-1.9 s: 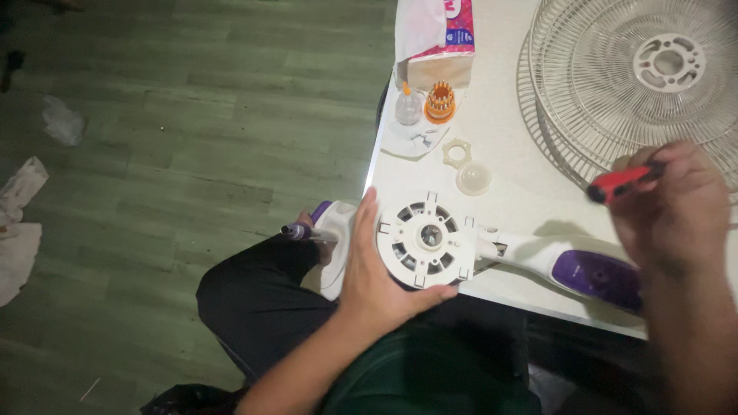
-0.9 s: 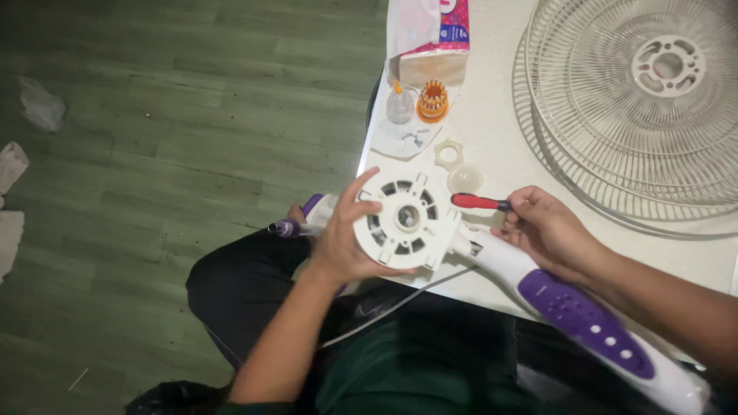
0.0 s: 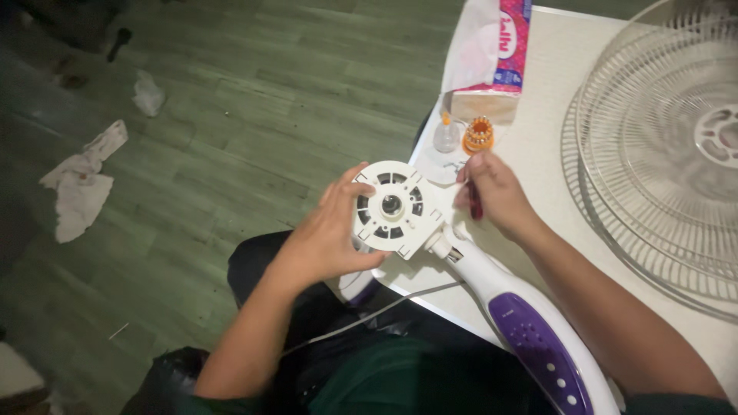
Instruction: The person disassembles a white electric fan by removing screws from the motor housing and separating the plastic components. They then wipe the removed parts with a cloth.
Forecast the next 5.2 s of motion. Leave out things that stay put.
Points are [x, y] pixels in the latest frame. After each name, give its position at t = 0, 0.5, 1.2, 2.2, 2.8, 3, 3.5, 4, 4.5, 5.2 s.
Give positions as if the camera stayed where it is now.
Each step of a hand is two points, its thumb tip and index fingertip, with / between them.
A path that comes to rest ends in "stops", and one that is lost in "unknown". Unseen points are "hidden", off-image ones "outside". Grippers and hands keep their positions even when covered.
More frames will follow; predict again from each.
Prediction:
white and purple fan body with motor housing: [459, 251] [425, 246] [410, 239] [404, 233] [403, 232] [401, 234] stops
round white plastic motor cover: [391, 206] [369, 226] [365, 256] [360, 263] [362, 265] [358, 266] [362, 261] stops
red and black screwdriver: [474, 196] [460, 240] [452, 245] hidden hidden hidden hidden hidden [412, 256] hidden
left hand: [387, 254]/[370, 189] [379, 274]/[345, 209] [385, 291]/[341, 245] [347, 256]/[342, 236] [345, 251]/[355, 246] [344, 253]/[353, 246] [347, 247]/[355, 243] [348, 244]/[354, 239] [371, 286]/[332, 240] [394, 273]/[334, 236]
right hand: [477, 158]/[463, 179] [436, 261]/[466, 252] [446, 274]/[463, 251] [450, 274]/[471, 248] [443, 279]/[472, 252] [440, 280]/[470, 255] [440, 277]/[466, 253] [429, 275]/[418, 253] [410, 265]/[402, 254] [422, 272]/[401, 263]

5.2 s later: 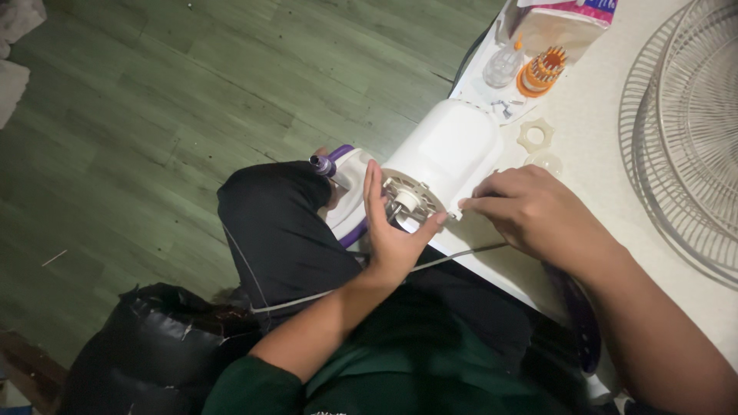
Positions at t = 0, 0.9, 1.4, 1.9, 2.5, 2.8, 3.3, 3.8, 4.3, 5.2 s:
red and black screwdriver: hidden hidden hidden [496, 201] [490, 191] [497, 181] [479, 180] [481, 182] [480, 182] [479, 188]
left hand: [442, 217]/[376, 168] [439, 220]/[374, 151] [451, 234]/[390, 147] [450, 224]/[418, 162] [450, 225]/[417, 167] [450, 225]/[416, 167] [453, 229]/[418, 167] [452, 224]/[419, 168] [391, 196]/[373, 172] [371, 171]/[372, 159]
right hand: [492, 218]/[468, 206] [482, 221]/[466, 207] [484, 226]/[461, 208] [500, 207]/[487, 196] [489, 190]/[490, 173] [493, 184]/[499, 151] [484, 173]/[486, 164] [484, 182]/[480, 177] [483, 182]/[478, 179] [485, 178]/[477, 182]

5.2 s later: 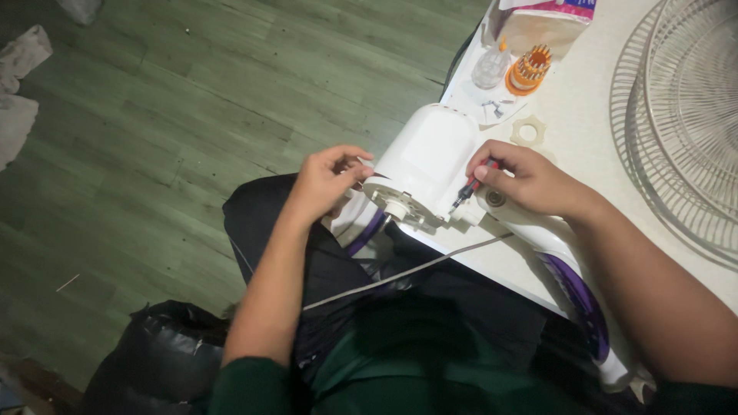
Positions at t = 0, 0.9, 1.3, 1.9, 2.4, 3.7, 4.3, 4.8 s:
red and black screwdriver: [474, 183] [471, 186] [475, 184] [475, 182] [475, 181] [454, 237] [449, 236] [446, 233]
left hand: [369, 173]/[370, 161] [382, 172]/[362, 175] [375, 201]/[369, 175] [377, 182]/[377, 162] [383, 195]/[375, 181] [395, 188]/[384, 188] [393, 189]/[384, 192] [393, 194]/[374, 198]
right hand: [479, 173]/[471, 178] [477, 175]/[471, 178] [480, 175]/[474, 178] [481, 174]/[474, 173] [482, 173]/[476, 172] [456, 254]/[470, 261] [459, 270]/[462, 265] [452, 269]/[459, 263]

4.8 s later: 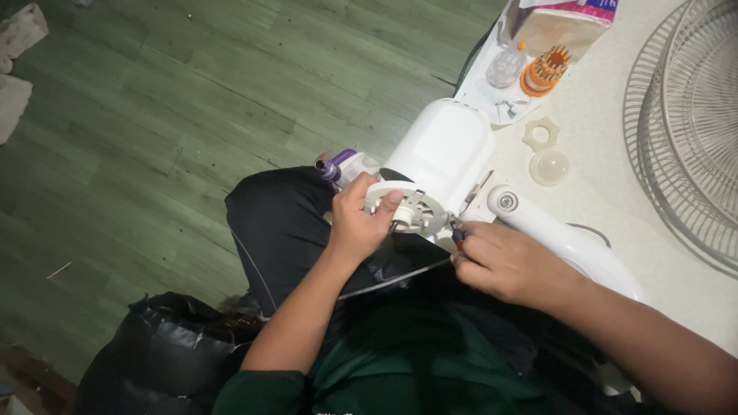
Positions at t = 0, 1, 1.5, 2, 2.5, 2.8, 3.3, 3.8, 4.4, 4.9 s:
round white plastic motor cover: [407, 207] [407, 232] [399, 244] [410, 245] [404, 220] [463, 192] [579, 182] [519, 146] [465, 140] [457, 146]
red and black screwdriver: [458, 234] [519, 233] [517, 169] [520, 140] [605, 131] [616, 165] [603, 180] [607, 181] [644, 186] [678, 190]
left hand: [403, 192]/[383, 195] [400, 228]/[380, 223] [383, 235]/[374, 234] [400, 246]/[382, 237] [362, 220]/[372, 210] [421, 197]/[416, 186] [525, 215]/[547, 208] [469, 179]/[492, 171] [424, 163]/[431, 153] [408, 159]/[404, 143]
right hand: [462, 270]/[470, 266] [502, 230]/[512, 234] [512, 171]/[514, 162] [525, 146]/[535, 138] [612, 140]/[627, 128] [630, 175]/[637, 168] [628, 201]/[635, 196] [636, 191]/[648, 186] [580, 215]/[605, 158] [503, 155]/[506, 121]

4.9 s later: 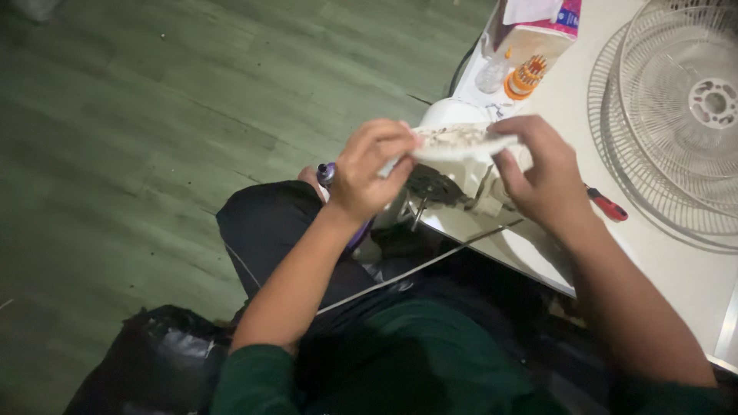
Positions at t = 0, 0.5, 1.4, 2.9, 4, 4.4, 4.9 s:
round white plastic motor cover: [459, 143] [400, 48] [417, 48] [409, 30] outside outside outside
dark gray cloth: hidden hidden hidden [399, 208] outside [284, 26] [317, 52]
left hand: [414, 155]/[416, 138] [358, 131]/[357, 130] [351, 154]/[341, 138] [392, 192]/[389, 197] outside outside outside
right hand: [496, 153]/[499, 123] [428, 60]/[430, 63] [455, 65]/[451, 48] [439, 42]/[438, 29] outside outside outside

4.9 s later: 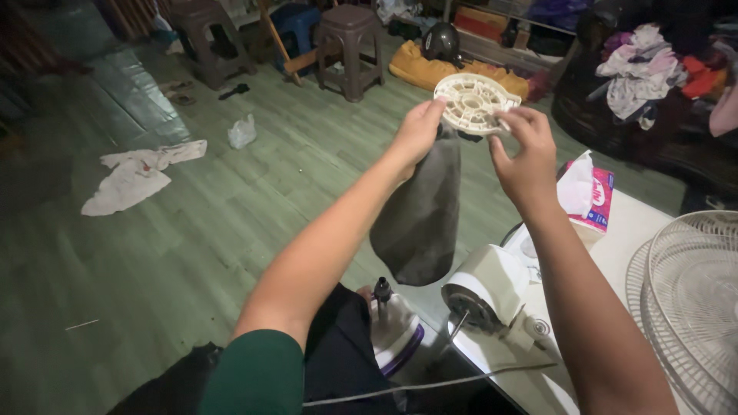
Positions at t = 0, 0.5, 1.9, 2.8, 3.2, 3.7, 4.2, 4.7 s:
round white plastic motor cover: [474, 104] [465, 55] [425, 111] [402, 112] [425, 100] [408, 116] [454, 131] [431, 130]
dark gray cloth: [422, 213] [444, 170] [499, 167] [481, 198] [455, 198] [442, 198] [429, 179] [440, 147]
left hand: [442, 96]/[458, 105] [440, 85]/[452, 89] [411, 134]/[405, 138] [393, 133]/[383, 142] [401, 130]/[400, 130] [391, 133]/[390, 133] [417, 149]/[422, 156] [420, 152]/[411, 154]
right hand: [493, 140]/[504, 107] [457, 158]/[462, 139] [456, 137]/[450, 125] [485, 145]/[484, 137] [449, 163]/[460, 152] [438, 174]/[441, 167] [442, 169]/[448, 144] [444, 151]/[444, 141]

